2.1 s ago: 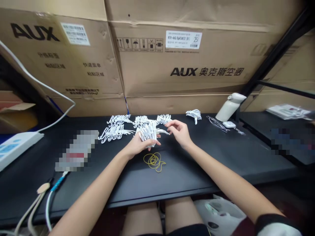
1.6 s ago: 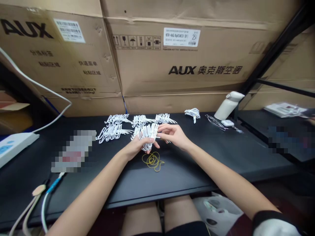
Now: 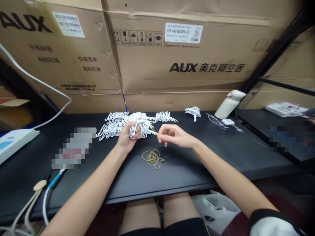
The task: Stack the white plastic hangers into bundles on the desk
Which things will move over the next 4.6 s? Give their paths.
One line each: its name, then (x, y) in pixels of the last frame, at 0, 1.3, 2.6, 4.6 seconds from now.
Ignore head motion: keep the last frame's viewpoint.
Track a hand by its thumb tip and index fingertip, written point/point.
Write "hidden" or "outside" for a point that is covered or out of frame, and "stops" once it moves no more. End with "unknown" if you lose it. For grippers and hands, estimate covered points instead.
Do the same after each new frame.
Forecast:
bundle of white plastic hangers: (138, 126) (137, 126) (139, 127) (150, 138)
yellow rubber band: (154, 132) (157, 152) (162, 150) hidden
right hand: (161, 136)/(163, 137) (152, 160)/(157, 153) (160, 149)/(159, 143) (159, 138)/(157, 140)

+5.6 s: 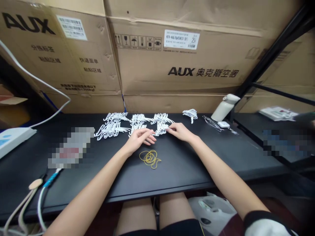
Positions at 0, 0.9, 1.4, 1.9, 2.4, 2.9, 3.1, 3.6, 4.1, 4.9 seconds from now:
bundle of white plastic hangers: (190, 115) (190, 115) (189, 113) (167, 118) (149, 135) (151, 135) (151, 134) (149, 134) (158, 137) (149, 133)
left hand: (154, 130)/(156, 135) (154, 131)/(154, 135) (154, 131)/(155, 136) (152, 132)/(153, 126) (153, 143)/(153, 141) (154, 145)/(150, 145) (155, 144)/(151, 144) (153, 140)/(152, 135) (155, 145)/(159, 135) (150, 136)/(153, 137)
right hand: (167, 130)/(172, 135) (160, 129)/(159, 123) (190, 117)/(193, 111) (170, 124)/(171, 110) (155, 144)/(150, 131) (152, 143)/(155, 144) (152, 144)/(158, 144) (155, 142)/(159, 147) (167, 126)/(171, 132) (168, 125)/(171, 135)

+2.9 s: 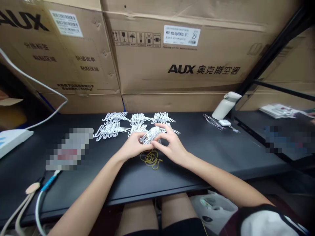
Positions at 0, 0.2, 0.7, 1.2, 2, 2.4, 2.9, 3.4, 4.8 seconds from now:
bundle of white plastic hangers: (152, 135) (152, 134) (150, 135) (159, 138) (149, 133) (149, 134) (149, 135) (151, 135) (132, 126)
left hand: (155, 146)/(150, 146) (156, 144)/(152, 144) (153, 141)/(153, 136) (156, 146)/(160, 135) (151, 137)/(153, 137) (152, 137)/(154, 136) (156, 140)/(155, 139) (157, 140)/(154, 138) (137, 128)/(135, 128)
right hand: (153, 143)/(155, 145) (152, 145)/(159, 145) (156, 142)/(160, 147) (168, 126)/(172, 132) (169, 125)/(172, 135) (159, 137)/(158, 136) (158, 140)/(157, 137) (161, 135)/(161, 138) (173, 119)/(173, 123)

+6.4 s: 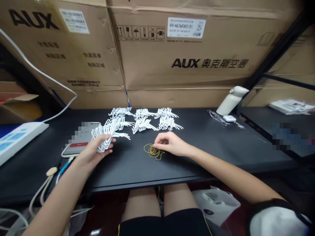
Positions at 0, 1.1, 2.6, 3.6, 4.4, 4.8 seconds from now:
bundle of white plastic hangers: (106, 134) (122, 139) (115, 144) (117, 139) stops
yellow rubber band: (154, 147) (157, 144) (161, 149) (156, 138) (151, 144) hidden
left hand: (112, 136)/(112, 135) (118, 134)/(107, 143) (129, 145)/(131, 137) (155, 142)/(152, 141) (147, 148)/(144, 151) (145, 151)/(145, 154)
right hand: (152, 147)/(156, 150) (157, 140)/(159, 145) (162, 151)/(165, 150) (161, 135)/(161, 135) (157, 144)/(156, 141) (154, 152)/(151, 148)

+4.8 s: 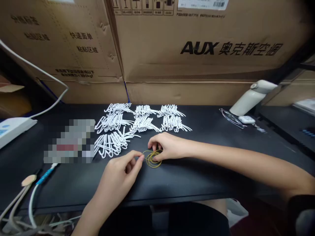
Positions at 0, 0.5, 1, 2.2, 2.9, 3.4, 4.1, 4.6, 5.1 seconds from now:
bunch of yellow rubber bands: (154, 159) (182, 151) (212, 143) (205, 145) stops
left hand: (144, 160)/(144, 162) (185, 146)/(182, 142) (181, 150)/(170, 153) (172, 141)/(166, 146) (154, 132)/(153, 115) (145, 127)/(150, 123) (149, 129)/(151, 124) (150, 128)/(149, 122) (150, 129)/(152, 120)
right hand: (155, 160)/(151, 154) (174, 146)/(174, 145) (211, 142)/(208, 141) (180, 134)/(173, 116) (159, 122)/(157, 124) (158, 125)/(156, 124) (156, 125)/(154, 125) (160, 122)/(157, 123) (160, 119)/(159, 118)

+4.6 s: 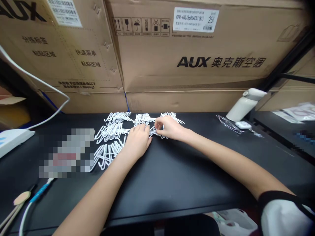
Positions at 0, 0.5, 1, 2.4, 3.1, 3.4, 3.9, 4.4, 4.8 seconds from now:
single white plastic hanger: hidden hidden (148, 120) (137, 119) (142, 133) (143, 134) (138, 131) (137, 132) (139, 132)
single white plastic hanger: hidden hidden (149, 122) (158, 109) (147, 129) (145, 134) (140, 131) (138, 132) (141, 132)
left hand: (150, 136)/(149, 130) (151, 137)/(152, 128) (146, 115)/(151, 114) (148, 119)/(145, 118) (148, 122)/(148, 128) (147, 122)/(149, 128) (139, 121)/(143, 123) (136, 120)/(138, 119) (140, 121)/(142, 122)
right hand: (160, 130)/(157, 131) (161, 127)/(159, 126) (154, 119)/(158, 117) (163, 106)/(168, 107) (152, 123)/(159, 124) (151, 128)/(157, 127) (155, 117)/(157, 121) (157, 132)/(154, 133) (156, 134)/(155, 136)

